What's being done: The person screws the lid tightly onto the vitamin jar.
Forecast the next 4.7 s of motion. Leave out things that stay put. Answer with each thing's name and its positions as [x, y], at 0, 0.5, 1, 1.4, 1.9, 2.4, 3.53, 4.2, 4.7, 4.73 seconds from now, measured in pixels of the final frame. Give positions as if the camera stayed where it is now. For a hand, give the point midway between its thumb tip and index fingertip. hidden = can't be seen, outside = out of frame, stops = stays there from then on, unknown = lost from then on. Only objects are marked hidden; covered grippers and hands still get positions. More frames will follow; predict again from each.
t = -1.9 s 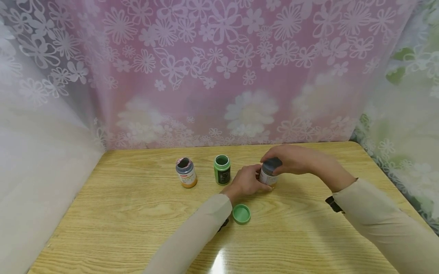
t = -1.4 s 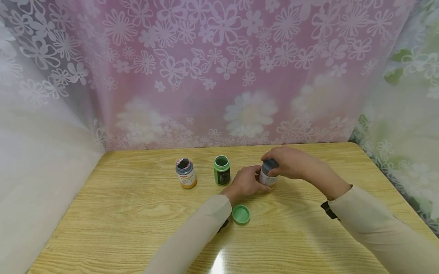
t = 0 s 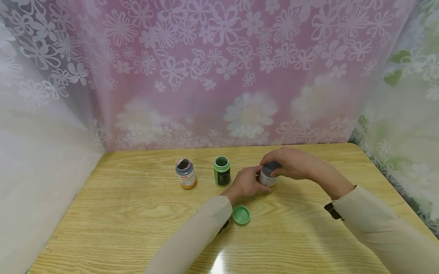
left hand: [274, 180] [274, 181] [273, 180] [272, 177] [260, 181] [235, 194] [218, 177] [225, 171] [228, 168] [228, 167]
right hand: [270, 172] [270, 171] [269, 171] [269, 170] [270, 170] [264, 183] [239, 214] [234, 217] [230, 220] [230, 220]

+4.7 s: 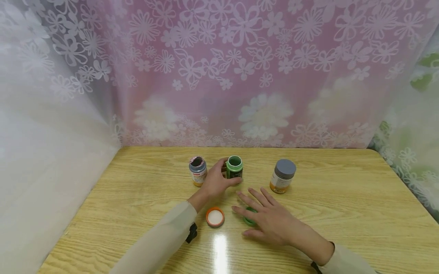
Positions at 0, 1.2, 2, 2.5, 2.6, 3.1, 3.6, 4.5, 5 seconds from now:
green jar lid: [250, 217] [250, 217] [250, 217] [250, 219] [250, 219] [251, 216] [254, 200] [246, 158] [241, 150]

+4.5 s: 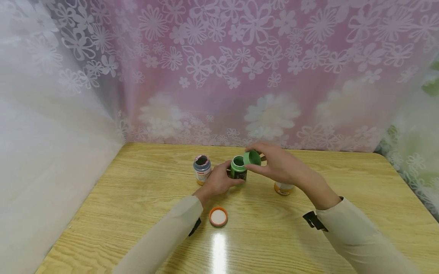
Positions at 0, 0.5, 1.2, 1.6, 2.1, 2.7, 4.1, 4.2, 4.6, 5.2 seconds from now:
green jar lid: [252, 158] [247, 150] [241, 148] [240, 151] [239, 156] [239, 159] [239, 161] stops
right hand: [249, 160] [244, 149] [242, 147] [245, 154] [246, 160] [245, 164] [239, 166] [239, 165] stops

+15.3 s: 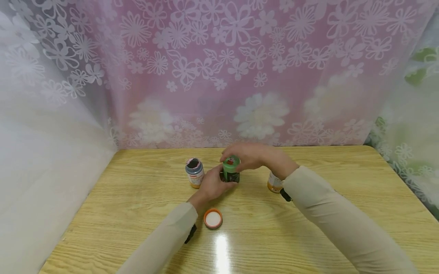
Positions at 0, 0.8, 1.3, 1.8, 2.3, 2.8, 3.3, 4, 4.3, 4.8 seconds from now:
left hand: [239, 175] [239, 175] [238, 175] [239, 175] [238, 175] [234, 171] [222, 184] [189, 183] [191, 178] [198, 173]
right hand: [233, 167] [231, 166] [231, 169] [229, 167] [228, 165] [227, 164] [229, 167] [219, 188] [212, 202] [207, 222]

